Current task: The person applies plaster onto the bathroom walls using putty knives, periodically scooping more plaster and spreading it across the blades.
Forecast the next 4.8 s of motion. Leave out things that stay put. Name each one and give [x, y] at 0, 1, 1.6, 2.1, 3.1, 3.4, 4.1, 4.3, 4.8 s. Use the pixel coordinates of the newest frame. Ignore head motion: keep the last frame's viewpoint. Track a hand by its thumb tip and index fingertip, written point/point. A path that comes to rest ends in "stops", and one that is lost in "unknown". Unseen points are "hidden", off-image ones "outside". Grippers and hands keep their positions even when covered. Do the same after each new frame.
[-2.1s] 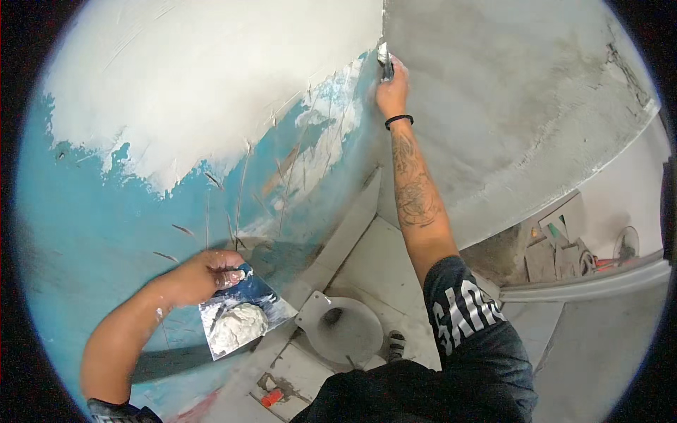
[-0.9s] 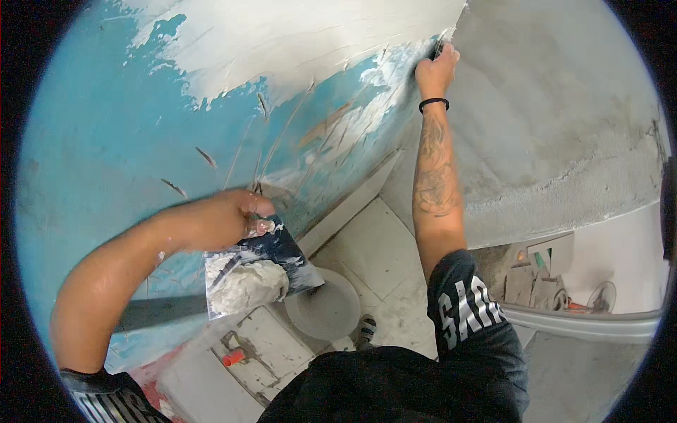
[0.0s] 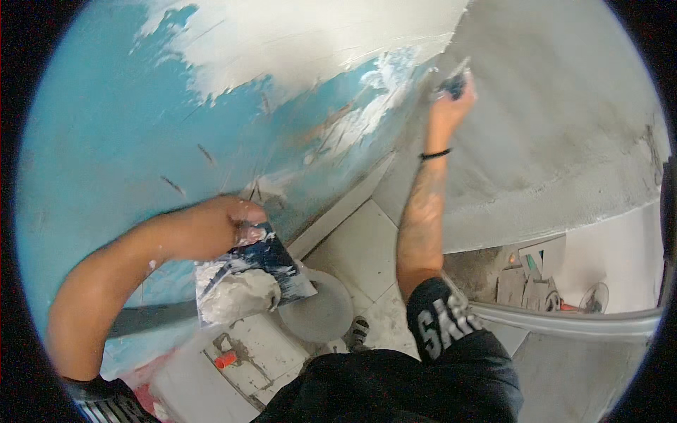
wide blue steel putty blade: [250, 277] [258, 275] [252, 280] [251, 279] [263, 248] [287, 272] [379, 352] [342, 340] [297, 330]
wide blue steel putty blade: [453, 81] [441, 46] [454, 58] [446, 49] [402, 212] [427, 343] [457, 355] [451, 290] [379, 367]
left hand: [254, 242]/[256, 233] [267, 233]/[262, 233] [263, 238]/[252, 240] [263, 238]/[256, 240] [259, 212]/[267, 196] [271, 262]/[279, 255] [366, 367]/[354, 344] [330, 352]/[320, 332] [291, 338]/[278, 321]
right hand: [434, 89]/[456, 70] [433, 58]/[448, 42] [450, 69]/[464, 51] [444, 57]/[456, 41] [410, 234]/[412, 207] [428, 356]/[440, 330] [477, 344]/[463, 349] [470, 301]/[453, 287] [409, 357]/[362, 367]

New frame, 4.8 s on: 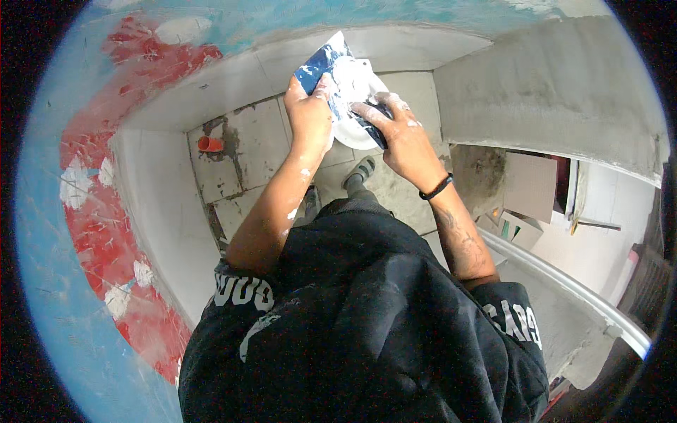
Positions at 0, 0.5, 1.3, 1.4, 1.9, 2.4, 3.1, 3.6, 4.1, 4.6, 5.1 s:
wide blue steel putty blade: [332, 76] [343, 45] outside outside outside outside [426, 1] [432, 1] outside [423, 1] outside
wide blue steel putty blade: [370, 123] [452, 167] [540, 44] [558, 42] [561, 17] [555, 7] outside [565, 31] [569, 23] [553, 5] [539, 4]
left hand: [326, 78]/[324, 67] [341, 4]/outside outside outside outside outside [451, 2]/outside [461, 2]/outside outside [451, 1]/[436, 3] outside
right hand: [391, 135]/[361, 107] [466, 174]/[461, 156] [538, 47]/[548, 46] [554, 42]/[563, 42] [558, 23]/[566, 18] [549, 11]/[560, 8] outside [561, 35]/[574, 31] [563, 23]/[574, 24] [544, 5]/[559, 7] [531, 12]/[549, 5]

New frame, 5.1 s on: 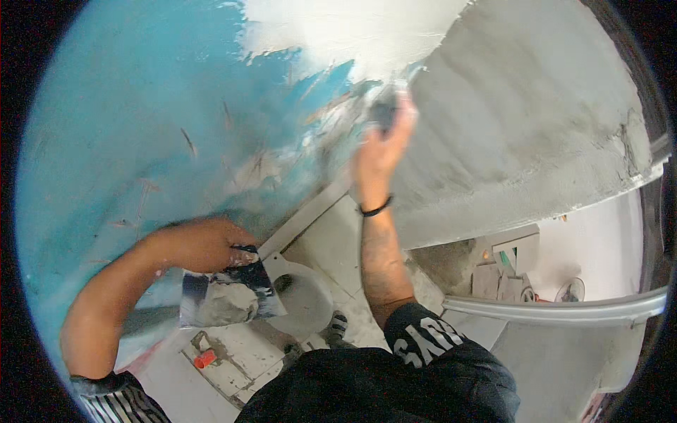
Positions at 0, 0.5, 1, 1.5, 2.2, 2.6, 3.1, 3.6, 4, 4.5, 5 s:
wide blue steel putty blade: [230, 293] [229, 296] [230, 291] [279, 269] [380, 399] [376, 381] [297, 400] [309, 383] [312, 374] [418, 344] [383, 130]
wide blue steel putty blade: [385, 104] [417, 59] [330, 120] [413, 326] [448, 371] [459, 379] [391, 411] [399, 402] [407, 397] [417, 299] [468, 102]
left hand: [250, 263]/[246, 256] [252, 264]/[247, 259] [259, 271]/[253, 264] [252, 261]/[257, 255] [365, 411]/[362, 397] [368, 392]/[359, 380] [290, 404]/[282, 393] [303, 389]/[295, 377] [300, 382]/[291, 369] [432, 303]/[417, 298] [416, 77]/[391, 81]
right hand: [379, 129]/[400, 92] [410, 70]/[427, 54] [323, 143]/[346, 104] [415, 342]/[433, 309] [451, 366]/[449, 376] [473, 368]/[458, 391] [420, 400]/[379, 421] [427, 394]/[386, 410] [427, 392]/[393, 412] [423, 312]/[418, 305] [473, 108]/[480, 98]

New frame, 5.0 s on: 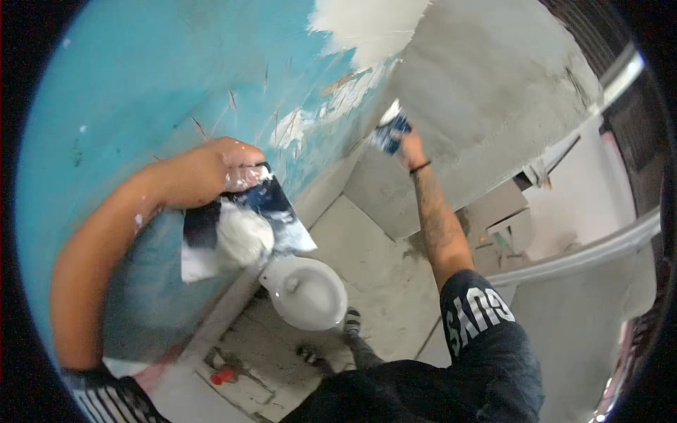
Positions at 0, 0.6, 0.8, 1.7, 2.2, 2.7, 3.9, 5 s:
wide blue steel putty blade: [243, 225] [240, 240] [237, 240] [239, 242] [243, 244] [252, 241] [228, 265] [224, 263]
wide blue steel putty blade: [389, 128] [420, 59] [424, 54] [410, 51] [388, 55] [357, 62] [421, 47] [324, 89]
left hand: [256, 180]/[250, 181] [242, 196]/[232, 196] [244, 203]/[236, 205] [246, 205]/[236, 210] [262, 199]/[248, 202] [274, 201]/[260, 201] [234, 242]/[227, 240] [242, 231]/[234, 231]
right hand: [394, 133]/[402, 120] [421, 62]/[421, 47] [426, 55]/[429, 42] [410, 51]/[416, 38] [385, 59]/[398, 42] [347, 74]/[368, 48] [418, 52]/[424, 39] [319, 112]/[337, 76]

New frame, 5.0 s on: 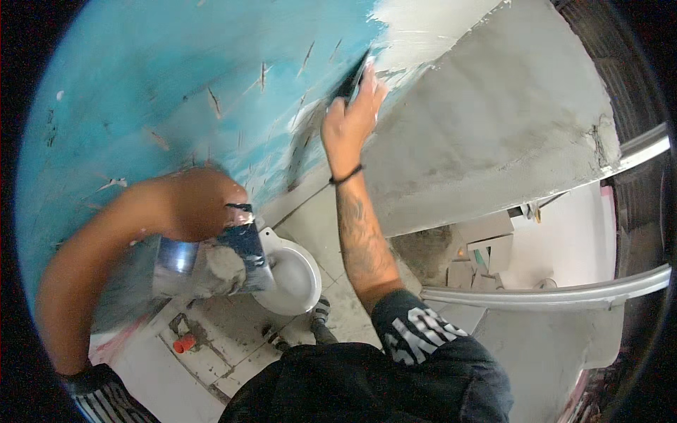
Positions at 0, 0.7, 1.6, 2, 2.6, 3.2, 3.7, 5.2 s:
wide blue steel putty blade: [214, 256] [217, 263] [252, 256] [329, 323] [338, 343] [339, 319] [362, 267] [372, 184]
wide blue steel putty blade: [360, 77] [435, 59] [408, 287] [400, 315] [394, 293] [372, 339] [435, 275] [475, 81]
left hand: [240, 222]/[228, 218] [248, 223]/[234, 222] [235, 251]/[237, 233] [324, 340]/[311, 314] [336, 362]/[326, 338] [327, 321]/[335, 314] [353, 248]/[348, 232] [379, 154]/[367, 136]
right hand: [347, 101]/[377, 67] [439, 57]/[451, 47] [414, 301]/[414, 292] [400, 339]/[407, 302] [400, 300]/[387, 292] [397, 333]/[367, 342] [442, 285]/[435, 265] [469, 82]/[479, 71]

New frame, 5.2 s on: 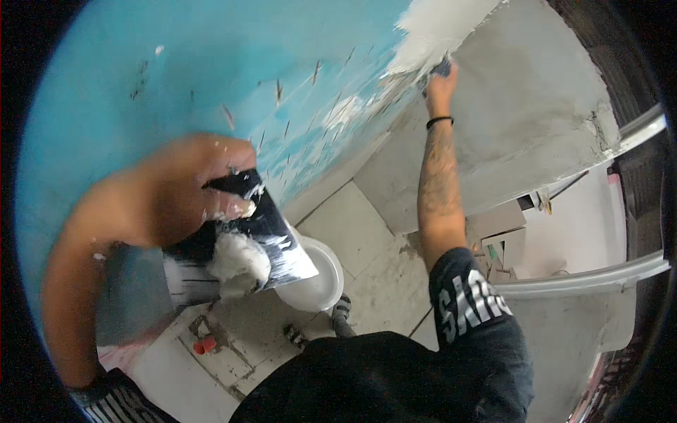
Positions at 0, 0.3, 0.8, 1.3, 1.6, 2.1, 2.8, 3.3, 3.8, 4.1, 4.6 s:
wide blue steel putty blade: [239, 243] [234, 238] [229, 252] [234, 248] [236, 246] [235, 249] [236, 242] [237, 241] [296, 310] [269, 338] [260, 333]
wide blue steel putty blade: [438, 71] [414, 53] [446, 77] [462, 58] [463, 48] [452, 52] [429, 43] [385, 133] [374, 309] [338, 358] [335, 324]
left hand: [240, 211]/[235, 189] [236, 204]/[237, 175] [240, 222]/[232, 194] [220, 240]/[225, 212] [219, 241]/[226, 213] [227, 241]/[229, 215] [240, 212]/[236, 186] [245, 212]/[241, 180] [270, 312]/[267, 301] [253, 340]/[250, 325] [248, 333]/[246, 323]
right hand: [430, 74]/[442, 59] [407, 61]/[425, 46] [452, 81]/[466, 65] [460, 58]/[468, 48] [464, 51]/[469, 42] [453, 50]/[461, 41] [419, 48]/[437, 36] [390, 143]/[418, 104] [379, 329]/[392, 282] [346, 359]/[320, 359] [359, 324]/[329, 320]

